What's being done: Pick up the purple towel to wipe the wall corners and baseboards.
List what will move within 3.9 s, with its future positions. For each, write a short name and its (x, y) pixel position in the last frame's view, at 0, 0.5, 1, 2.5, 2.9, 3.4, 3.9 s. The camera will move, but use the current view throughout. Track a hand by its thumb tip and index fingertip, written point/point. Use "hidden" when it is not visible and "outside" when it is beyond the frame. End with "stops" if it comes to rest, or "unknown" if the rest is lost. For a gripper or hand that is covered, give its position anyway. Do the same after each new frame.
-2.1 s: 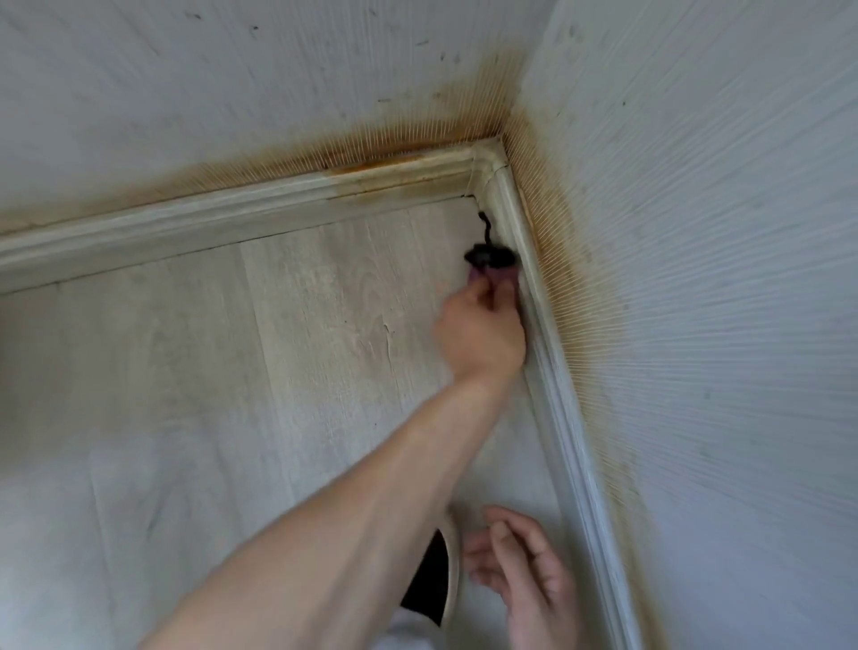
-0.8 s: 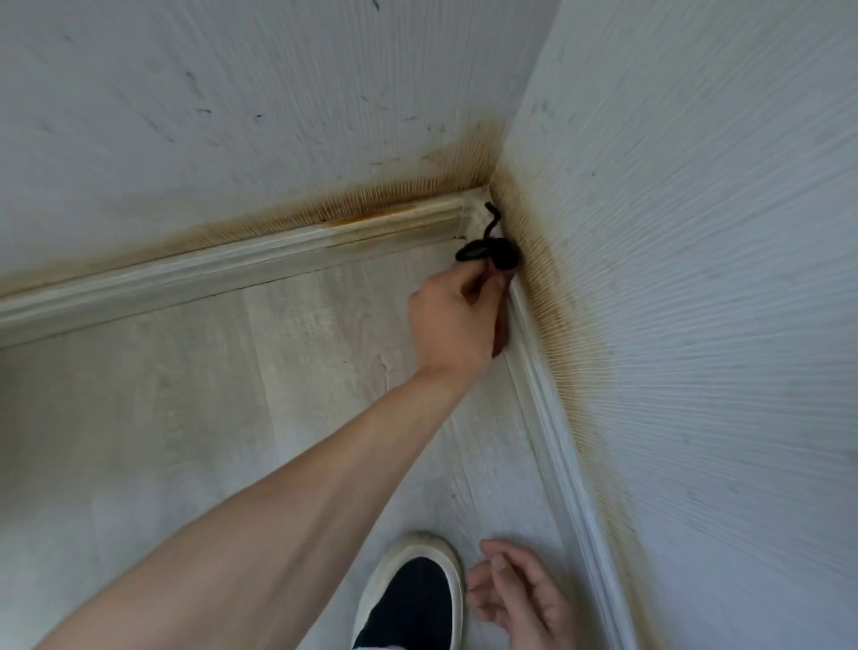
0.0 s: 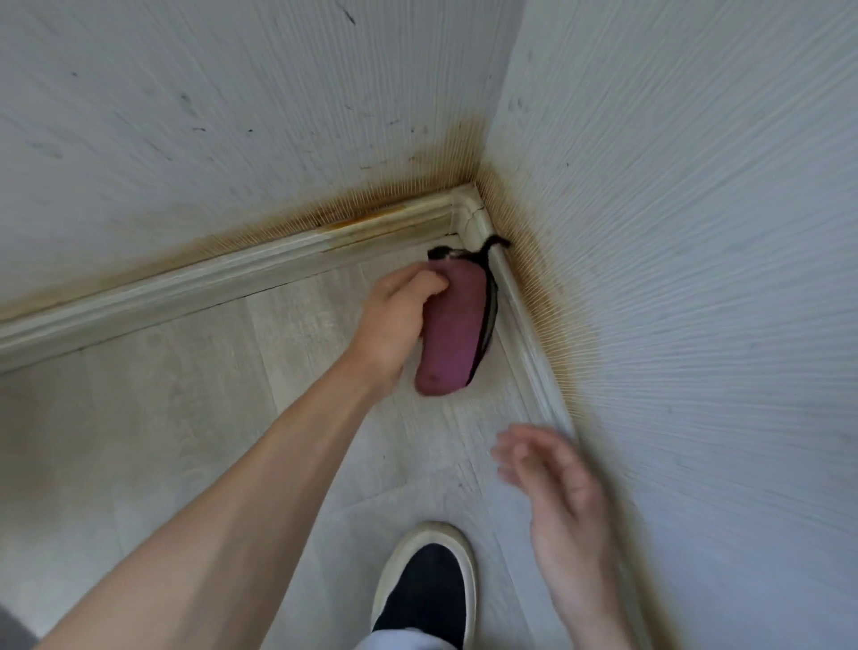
purple towel with black trim: (456, 322) (447, 351) (457, 219) (340, 263) (317, 262) (316, 256) (308, 248)
left hand: (441, 283)/(462, 285) (380, 331)/(364, 280) (346, 396)/(341, 301) (346, 392)/(340, 300) (348, 392)/(333, 298) (337, 379)/(328, 308) (344, 387)/(335, 310)
right hand: (517, 441)/(510, 434) (458, 314)/(467, 307) (446, 208)/(463, 208) (365, 264)/(366, 256) (329, 269)/(352, 256) (282, 265)/(344, 239) (286, 237)/(316, 253)

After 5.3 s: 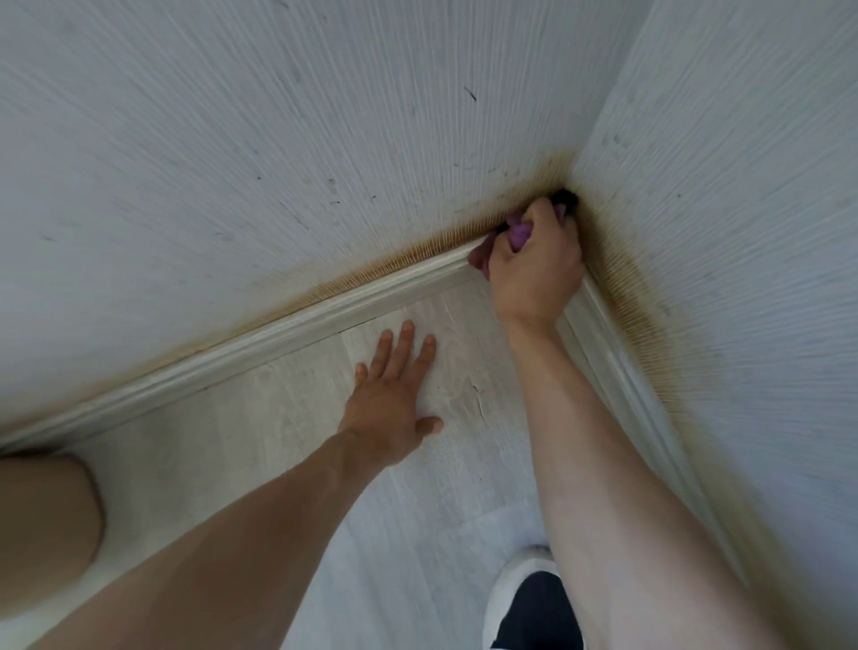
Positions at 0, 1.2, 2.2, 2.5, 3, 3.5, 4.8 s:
purple towel with black trim: (517, 237) (466, 272) (501, 238) (500, 237) (464, 275) (497, 266) (478, 270)
right hand: (506, 238)/(516, 235) (461, 281)/(474, 273) (506, 221)/(509, 227) (504, 220)/(509, 226) (480, 261)/(481, 265) (492, 271)/(500, 257) (489, 273)/(484, 261)

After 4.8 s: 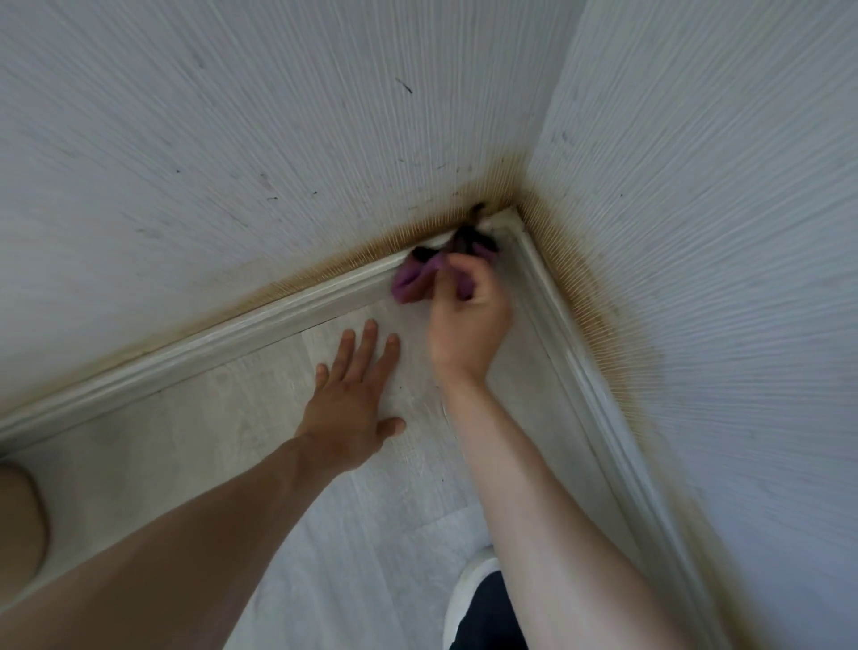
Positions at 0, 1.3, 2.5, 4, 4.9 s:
purple towel with black trim: (437, 269) (444, 279) (214, 385) (363, 426) (348, 431)
left hand: (404, 419)/(391, 332) (400, 416)/(389, 332) (147, 494)/(195, 477) (349, 403)/(361, 381) (334, 415)/(341, 383)
right hand: (448, 273)/(443, 260) (432, 286)/(441, 272) (214, 387)/(213, 372) (370, 402)/(405, 381) (396, 392)/(400, 401)

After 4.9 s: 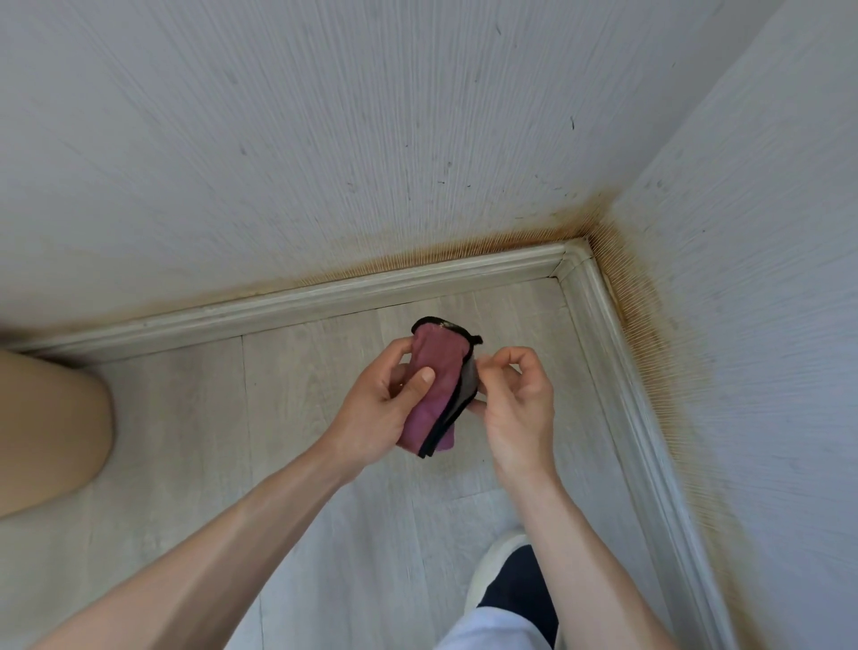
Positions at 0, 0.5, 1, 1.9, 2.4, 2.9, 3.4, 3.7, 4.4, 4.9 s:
purple towel with black trim: (437, 385) (430, 389) (431, 390) (446, 391) (447, 376) (477, 403) (473, 410) (481, 414) (511, 415) (503, 400)
left hand: (430, 368)/(437, 345) (448, 395)/(435, 347) (407, 400)/(390, 359) (419, 425)/(426, 415) (423, 407)/(419, 392) (450, 384)/(444, 384) (455, 365)/(448, 381) (489, 352)/(486, 363) (511, 367)/(511, 357) (510, 363)/(517, 366)
right hand: (482, 361)/(486, 368) (451, 359)/(459, 357) (466, 359)/(471, 372) (479, 387)/(491, 374) (476, 380)/(465, 399) (486, 376)/(483, 370) (495, 382)/(488, 370) (498, 385)/(493, 370) (525, 388)/(520, 388) (546, 375)/(568, 359)

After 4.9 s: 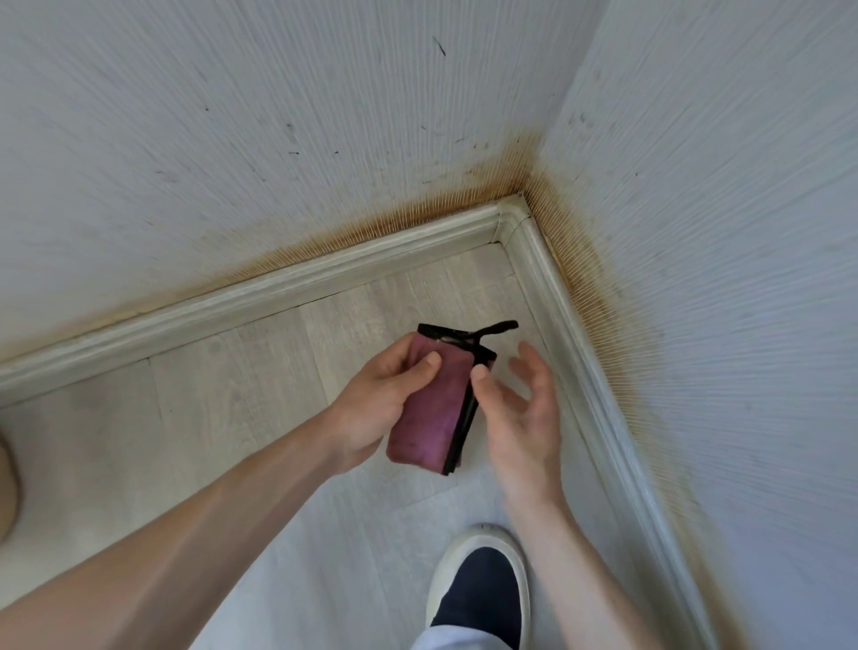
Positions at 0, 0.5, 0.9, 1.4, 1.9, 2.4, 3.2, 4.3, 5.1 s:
purple towel with black trim: (437, 399) (489, 330) (478, 269) (479, 271) (449, 299) (438, 303) (412, 379) (469, 452) (248, 442)
left hand: (439, 357)/(451, 357) (368, 389)/(359, 335) (368, 399)/(356, 338) (371, 402)/(357, 337) (371, 405)/(355, 336) (269, 544)/(264, 477) (272, 543)/(268, 478) (189, 593)/(217, 515) (128, 497)/(139, 467)
right hand: (479, 368)/(508, 342) (469, 359)/(503, 315) (460, 301)/(495, 255) (499, 306)/(497, 253) (474, 322)/(452, 278) (448, 329)/(451, 280) (425, 404)/(421, 354) (448, 478)/(467, 420) (234, 491)/(200, 456)

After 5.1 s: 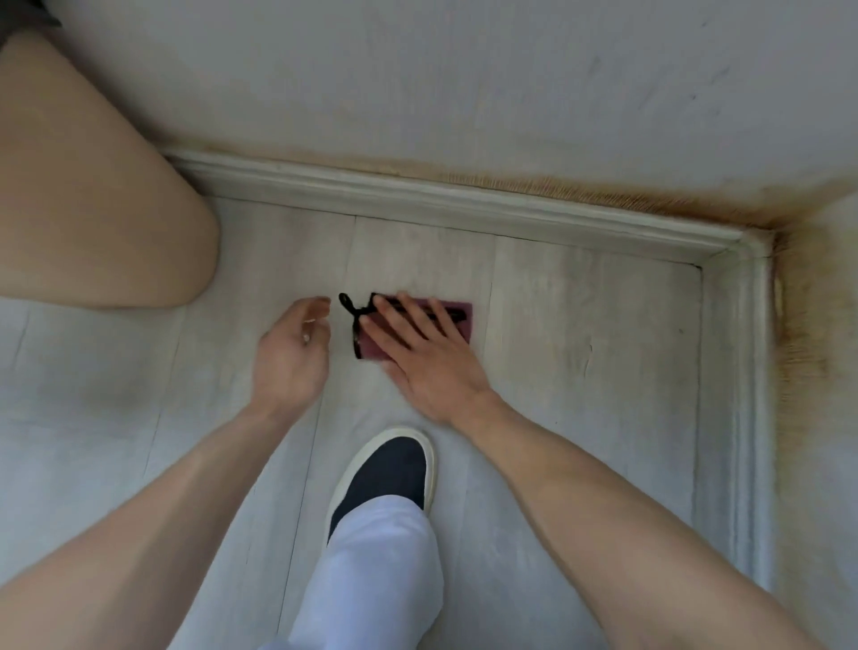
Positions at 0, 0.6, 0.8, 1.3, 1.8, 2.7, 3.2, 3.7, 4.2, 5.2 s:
purple towel with black trim: (413, 327) (577, 293) (444, 264) (592, 326) (666, 372) (789, 324) (782, 295) (765, 360) (667, 411) (757, 280)
left hand: (318, 319)/(328, 300) (380, 317)/(391, 289) (339, 321)/(349, 290) (410, 349)/(423, 317) (485, 391)/(500, 332) (509, 406)/(522, 349) (515, 399)/(519, 347) (508, 402)/(518, 346) stops
right hand: (385, 360)/(371, 317) (547, 290)/(576, 257) (413, 282)/(414, 235) (576, 344)/(585, 301) (660, 400)/(691, 364) (728, 360)/(721, 351) (727, 331)/(716, 304) (723, 394)/(707, 357) (661, 458)/(674, 412) (777, 281)/(755, 261)

